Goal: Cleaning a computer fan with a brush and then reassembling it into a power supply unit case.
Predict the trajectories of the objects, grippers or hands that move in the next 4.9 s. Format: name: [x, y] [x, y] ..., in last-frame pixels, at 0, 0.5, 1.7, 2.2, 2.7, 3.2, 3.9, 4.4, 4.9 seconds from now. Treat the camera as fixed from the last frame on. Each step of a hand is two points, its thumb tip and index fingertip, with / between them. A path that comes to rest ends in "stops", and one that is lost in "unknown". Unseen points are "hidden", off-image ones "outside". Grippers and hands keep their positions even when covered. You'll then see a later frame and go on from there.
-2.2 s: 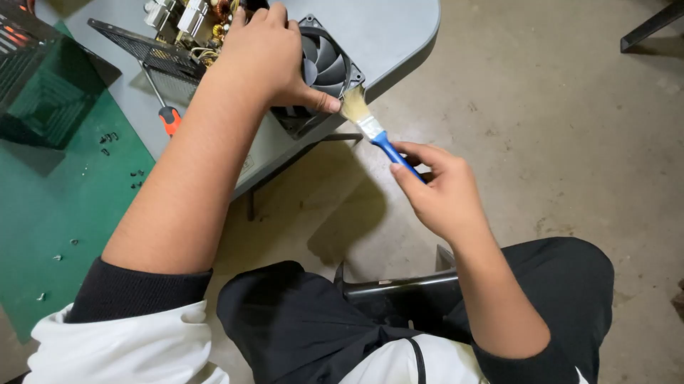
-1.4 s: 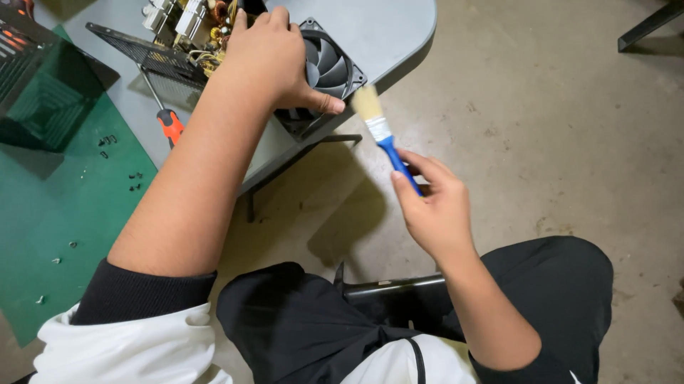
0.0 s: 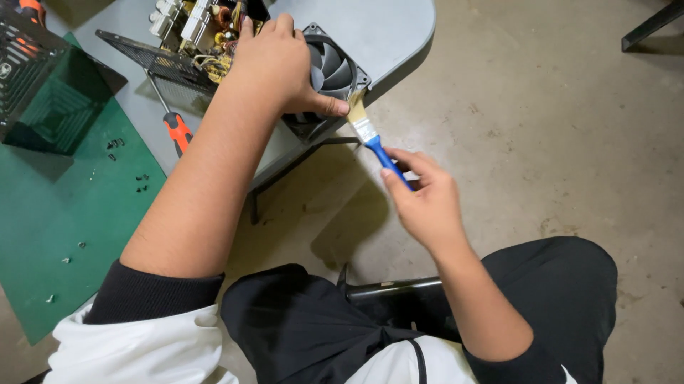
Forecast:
black computer fan: [314, 78] [310, 99] [306, 100] [305, 101] [306, 100] [308, 100] [298, 94] [285, 108] [250, 88]
blue-handled paintbrush: [378, 150] [433, 119] [399, 101] [402, 83] [399, 102] [410, 76] [453, 138] [462, 203] [479, 176]
left hand: [351, 115]/[292, 49] [275, 152]/[323, 51] [274, 152]/[320, 52] [272, 152]/[320, 50] [270, 151]/[319, 51] [272, 151]/[322, 53] [334, 143]/[272, 44] [325, 110]/[211, 77] [242, 88]/[249, 95]
right hand: [385, 171]/[383, 151] [445, 139]/[437, 116] [413, 110]/[394, 99] [418, 91]/[401, 80] [414, 108]/[397, 100] [427, 85]/[411, 74] [471, 148]/[453, 135] [475, 214]/[459, 201] [490, 198]/[481, 176]

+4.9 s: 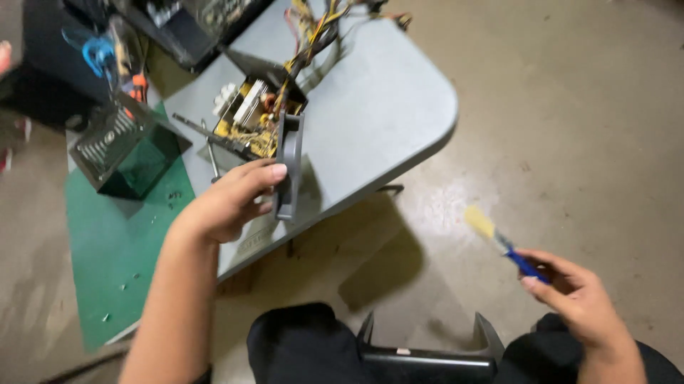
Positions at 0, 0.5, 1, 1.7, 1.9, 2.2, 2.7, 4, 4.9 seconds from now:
black computer fan: [289, 167] [322, 172] [314, 181] [295, 237] [292, 212] [313, 215] [307, 191] [303, 176] [300, 177]
blue-handled paintbrush: [515, 257] [539, 160] [567, 22] [410, 84] [370, 103] [378, 116] [417, 113] [385, 112] [376, 123]
left hand: [281, 169]/[288, 171] [349, 196]/[293, 166] [335, 167]/[283, 196] [240, 214]/[297, 244] [203, 217]/[291, 210] [331, 212]/[298, 232] [316, 192]/[302, 208] [306, 184]/[286, 194] [304, 183]/[289, 198]
right hand: [526, 284]/[518, 258] [567, 171]/[579, 157] outside [430, 65]/[433, 59] [384, 90]/[385, 85] [395, 92]/[396, 91] [443, 111]/[425, 95] [402, 105]/[392, 115] [386, 114]/[382, 129]

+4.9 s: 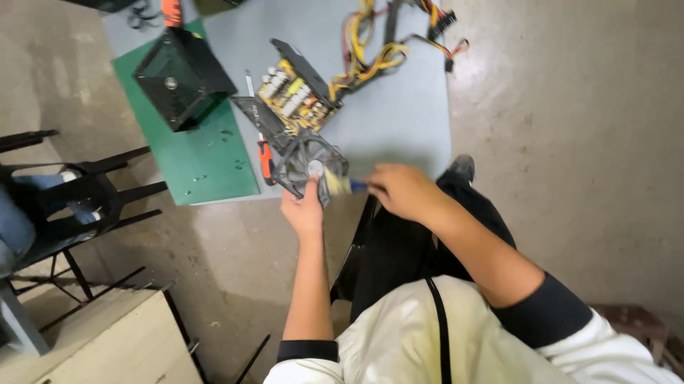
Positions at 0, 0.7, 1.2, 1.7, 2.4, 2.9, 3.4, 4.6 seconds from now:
black computer fan: [311, 166] [339, 160] [348, 168] [338, 167] stops
blue-handled paintbrush: [363, 187] [396, 153] [430, 165] [377, 202] [367, 194] [364, 182] [355, 178] [356, 181]
left hand: [313, 177]/[301, 177] [343, 165]/[338, 164] [369, 209]/[379, 199] [349, 174]/[345, 156] [348, 177]/[345, 158] [350, 178]/[349, 159] [346, 177]/[345, 158] [337, 172]/[344, 159]
right hand: [370, 189]/[367, 187] [415, 164]/[404, 150] [450, 185]/[437, 159] [388, 216]/[392, 202] [375, 210]/[375, 195] [368, 193]/[372, 182] [361, 187]/[362, 176] [361, 187]/[372, 179]

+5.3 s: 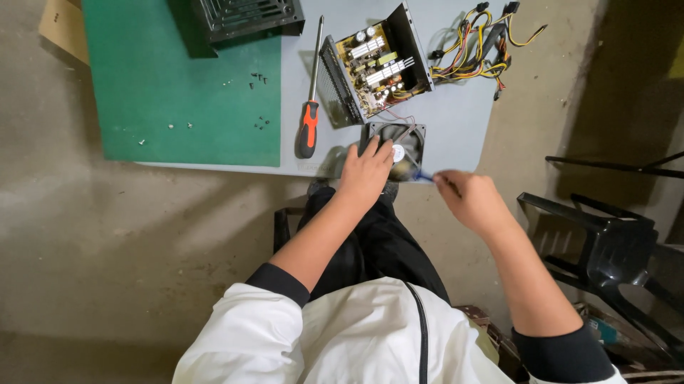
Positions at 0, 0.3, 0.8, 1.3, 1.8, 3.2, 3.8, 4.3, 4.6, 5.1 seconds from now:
blue-handled paintbrush: [427, 177] [427, 173] [440, 181] [427, 186] [427, 172] [453, 187] [419, 193] [423, 177] [429, 164] [429, 178]
left hand: [383, 162]/[391, 153] [381, 161]/[391, 151] [382, 162]/[392, 153] [380, 164]/[392, 151] [380, 164]/[393, 152] [374, 179]/[388, 153] [375, 173]/[389, 155] [378, 168]/[389, 148] [373, 173]/[391, 148] [379, 170]/[392, 153]
right hand: [441, 181]/[441, 179] [443, 177]/[444, 176] [459, 186]/[458, 182] [442, 192]/[440, 187] [438, 175]/[439, 171] [470, 198]/[467, 190] [426, 200]/[430, 202] [427, 181]/[431, 184] [435, 167]/[437, 171] [438, 182]/[434, 177]

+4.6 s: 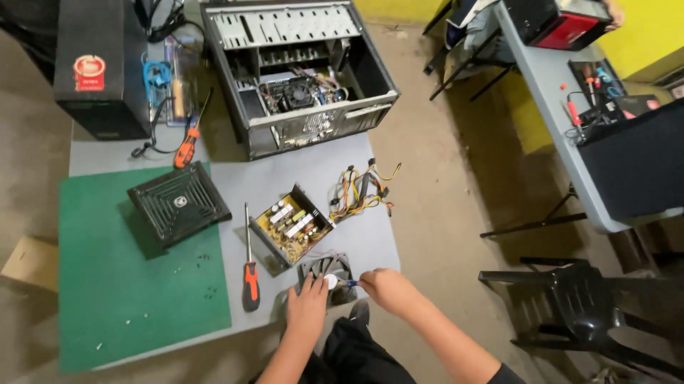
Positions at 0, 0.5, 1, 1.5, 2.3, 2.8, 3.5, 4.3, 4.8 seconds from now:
blue-handled paintbrush: [356, 283] [360, 294] [376, 288] [358, 296] [356, 292] [365, 294] [358, 300] [358, 293] [357, 292]
right hand: [360, 283]/[366, 286] [366, 295]/[364, 292] [389, 286]/[387, 282] [367, 301]/[364, 295] [362, 291]/[361, 289] [372, 294]/[369, 289] [364, 300]/[361, 297] [369, 291]/[367, 290] [366, 293]/[364, 291]

